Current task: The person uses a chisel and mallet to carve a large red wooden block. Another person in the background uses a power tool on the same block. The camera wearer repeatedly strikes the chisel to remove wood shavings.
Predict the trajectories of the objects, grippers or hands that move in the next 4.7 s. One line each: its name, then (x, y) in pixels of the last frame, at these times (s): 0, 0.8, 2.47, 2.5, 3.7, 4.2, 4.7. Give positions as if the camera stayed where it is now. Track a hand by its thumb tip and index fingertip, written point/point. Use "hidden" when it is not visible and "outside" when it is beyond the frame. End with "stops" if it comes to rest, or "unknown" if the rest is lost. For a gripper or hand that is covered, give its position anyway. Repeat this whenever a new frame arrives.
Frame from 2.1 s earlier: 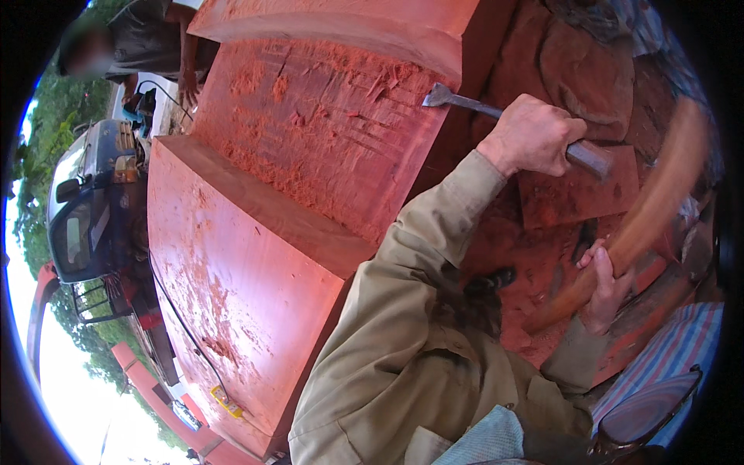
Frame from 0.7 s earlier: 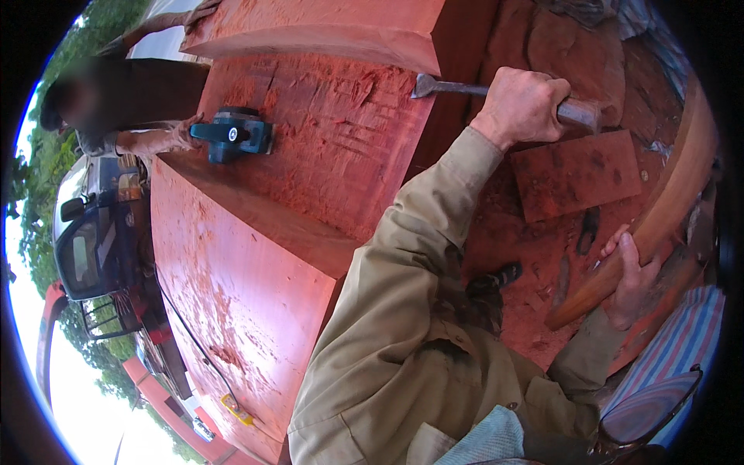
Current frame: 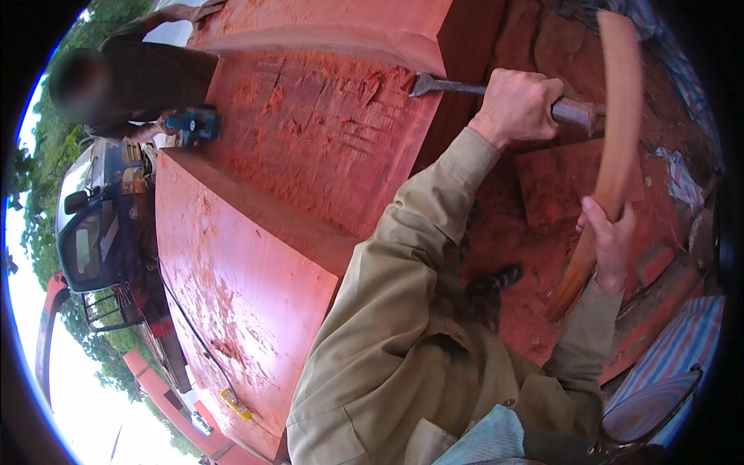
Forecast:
metal chisel with wooden handle: (506, 96) (500, 93) (481, 91) (481, 91) (498, 101) (463, 86) (463, 93)
curved wooden mallet stick: (614, 174) (623, 196) (584, 166) (590, 166) (618, 197) (567, 170) (574, 176)
left hand: (552, 112)/(548, 102) (555, 112)/(545, 101) (532, 106)/(527, 98) (531, 106)/(526, 97) (556, 125)/(549, 113) (517, 103)/(513, 91) (517, 113)/(512, 104)
right hand: (590, 192)/(595, 191) (595, 211)/(596, 207) (559, 195)/(566, 191) (562, 193)/(570, 188) (588, 218)/(590, 215) (546, 198)/(554, 191) (550, 199)/(557, 194)

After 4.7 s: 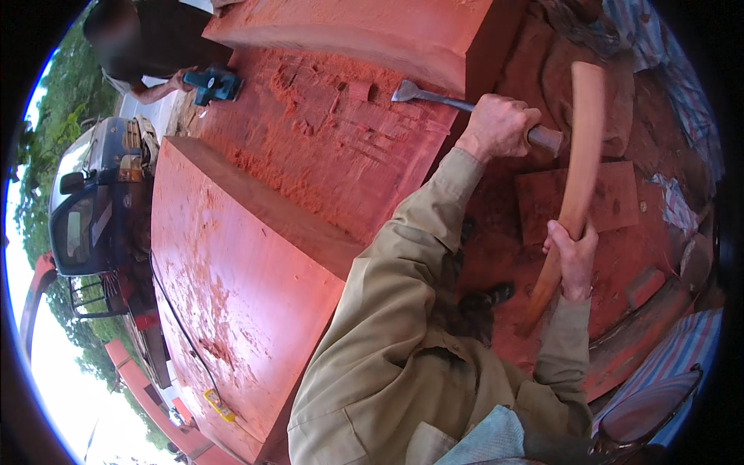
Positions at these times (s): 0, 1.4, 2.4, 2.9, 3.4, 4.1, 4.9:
metal chisel with wooden handle: (479, 110) (476, 104) (475, 98) (471, 97) (468, 96) (475, 96) (527, 160)
curved wooden mallet stick: (578, 198) (568, 178) (571, 179) (571, 168) (601, 191) (595, 195) (619, 229)
left hand: (528, 135)/(525, 125) (517, 123)/(513, 113) (523, 120)/(522, 107) (520, 117)/(517, 105) (515, 116)/(511, 105) (523, 117)/(519, 103) (588, 205)/(579, 181)
right hand: (554, 219)/(560, 215) (546, 201)/(554, 197) (553, 200)/(561, 194) (547, 197)/(559, 188) (555, 197)/(560, 190) (565, 216)/(570, 213) (589, 240)/(594, 230)

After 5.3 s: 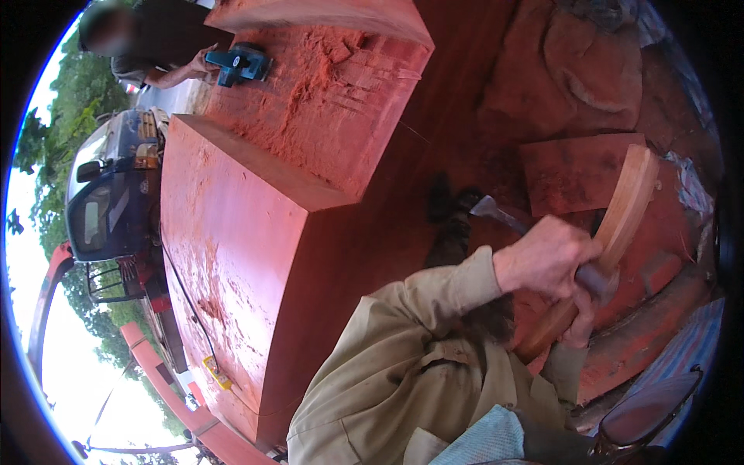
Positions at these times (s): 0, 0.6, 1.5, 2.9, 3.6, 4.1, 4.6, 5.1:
metal chisel with wooden handle: (542, 237) (542, 305) (528, 296) (459, 234) (443, 241) (438, 242) stops
curved wooden mallet stick: (604, 252) (581, 284) (567, 271) (541, 297) (536, 307) (534, 310) (536, 312) (548, 343)
left hand: (571, 287)/(580, 260) (542, 337)/(558, 325) (509, 177)/(517, 147) (506, 269)/(517, 258) (482, 283)/(480, 273) (475, 283)/(472, 274) (472, 279)/(471, 272) (470, 272)/(472, 267)
right hand: (577, 290)/(581, 265) (583, 296)/(572, 275) (572, 283)/(562, 263) (526, 314)/(526, 298) (515, 320)/(514, 309) (512, 321)/(514, 305) (515, 324)/(512, 315) (538, 344)/(557, 316)

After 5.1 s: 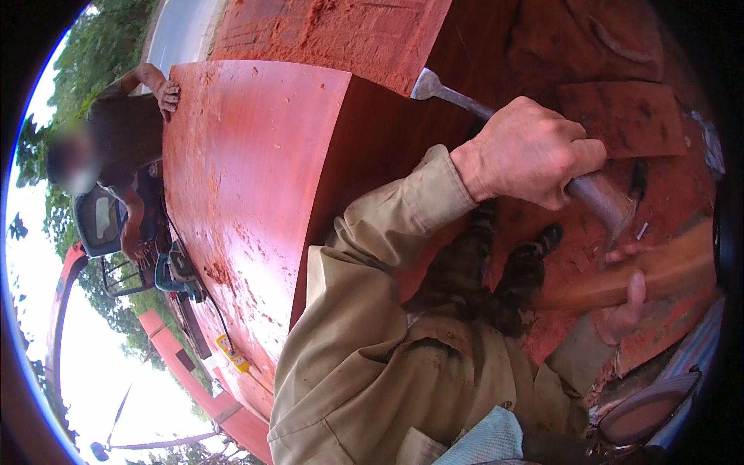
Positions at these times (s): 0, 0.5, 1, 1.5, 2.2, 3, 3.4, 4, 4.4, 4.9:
metal chisel with wooden handle: (521, 134) (517, 128) (497, 113) (529, 156) (523, 143) (523, 141) (523, 134) (521, 124) (539, 151) (525, 147)
curved wooden mallet stick: (645, 277) (644, 306) (628, 197) (631, 281) (624, 272) (625, 272) (635, 284) (633, 290) (645, 276) (628, 274)
left hand: (567, 176)/(574, 163) (561, 169)/(569, 155) (546, 158)/(549, 142) (568, 209)/(578, 194) (561, 188)/(571, 175) (560, 181)/(571, 169) (563, 171)/(571, 159) (554, 147)/(555, 132) (571, 208)/(581, 191) (563, 191)/(572, 175)
right hand: (639, 277)/(647, 245) (642, 306)/(661, 265) (588, 261)/(611, 237) (606, 279)/(610, 267) (600, 274)/(605, 260) (599, 274)/(605, 259) (619, 283)/(627, 259) (600, 272)/(618, 248) (623, 270)/(628, 258) (601, 276)/(612, 254)

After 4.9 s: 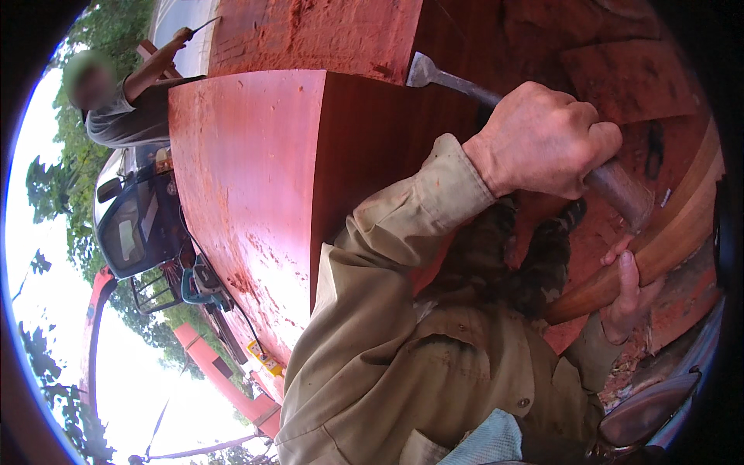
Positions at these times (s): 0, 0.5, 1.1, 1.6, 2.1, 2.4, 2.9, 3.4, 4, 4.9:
metal chisel with wooden handle: (530, 120) (527, 118) (229, 37) (288, 58) (330, 69) (333, 66) (332, 66) (310, 64) (309, 59) (507, 90)
curved wooden mallet stick: (656, 251) (656, 251) (704, 217) hidden hidden hidden hidden hidden hidden (650, 257)
left hand: (578, 165)/(586, 146) (575, 163)/(584, 145) outside (258, 25)/(248, 37) (275, 10)/(272, 26) (269, 9)/(266, 22) (273, 12)/(273, 27) (228, 22)/(234, 31) (245, 18)/(249, 26) (576, 128)/(566, 106)
right hand: (627, 255)/(637, 229) (629, 255)/(635, 236) (678, 230)/(681, 187) unknown

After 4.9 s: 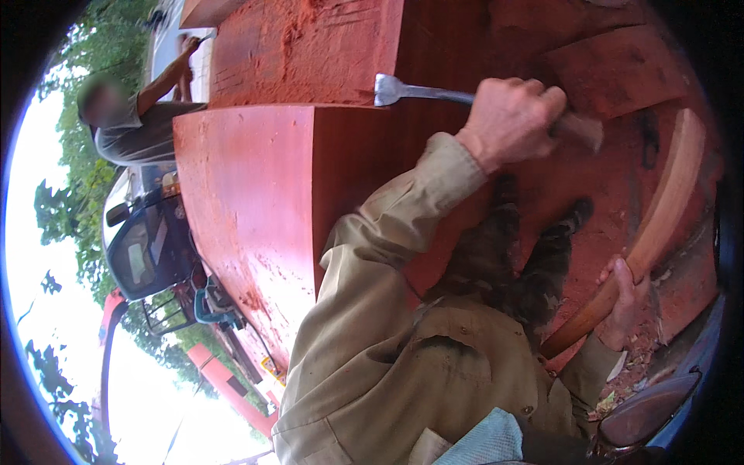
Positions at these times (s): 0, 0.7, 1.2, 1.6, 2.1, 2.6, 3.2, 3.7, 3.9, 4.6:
metal chisel with wooden handle: (486, 102) (516, 100) (513, 101) (511, 97) (511, 93) (512, 92) (511, 91) (500, 88) (515, 92) (509, 114)
curved wooden mallet stick: (645, 248) (634, 236) (632, 239) (632, 239) (635, 238) (638, 243) (635, 257) (631, 188) (649, 239) (645, 240)
left hand: (557, 130)/(544, 110) (572, 130)/(571, 115) (566, 132)/(563, 114) (567, 126)/(561, 109) (569, 118)/(562, 101) (570, 119)/(563, 99) (564, 115)/(559, 94) (559, 111)/(550, 87) (572, 119)/(568, 98) (562, 140)/(559, 122)
right hand: (621, 258)/(625, 248) (610, 247)/(613, 231) (605, 252)/(611, 237) (605, 250)/(611, 235) (610, 248)/(617, 232) (617, 245)/(622, 228) (639, 239)/(641, 208) (597, 231)/(608, 211) (617, 242)/(621, 218) (619, 242)/(622, 223)

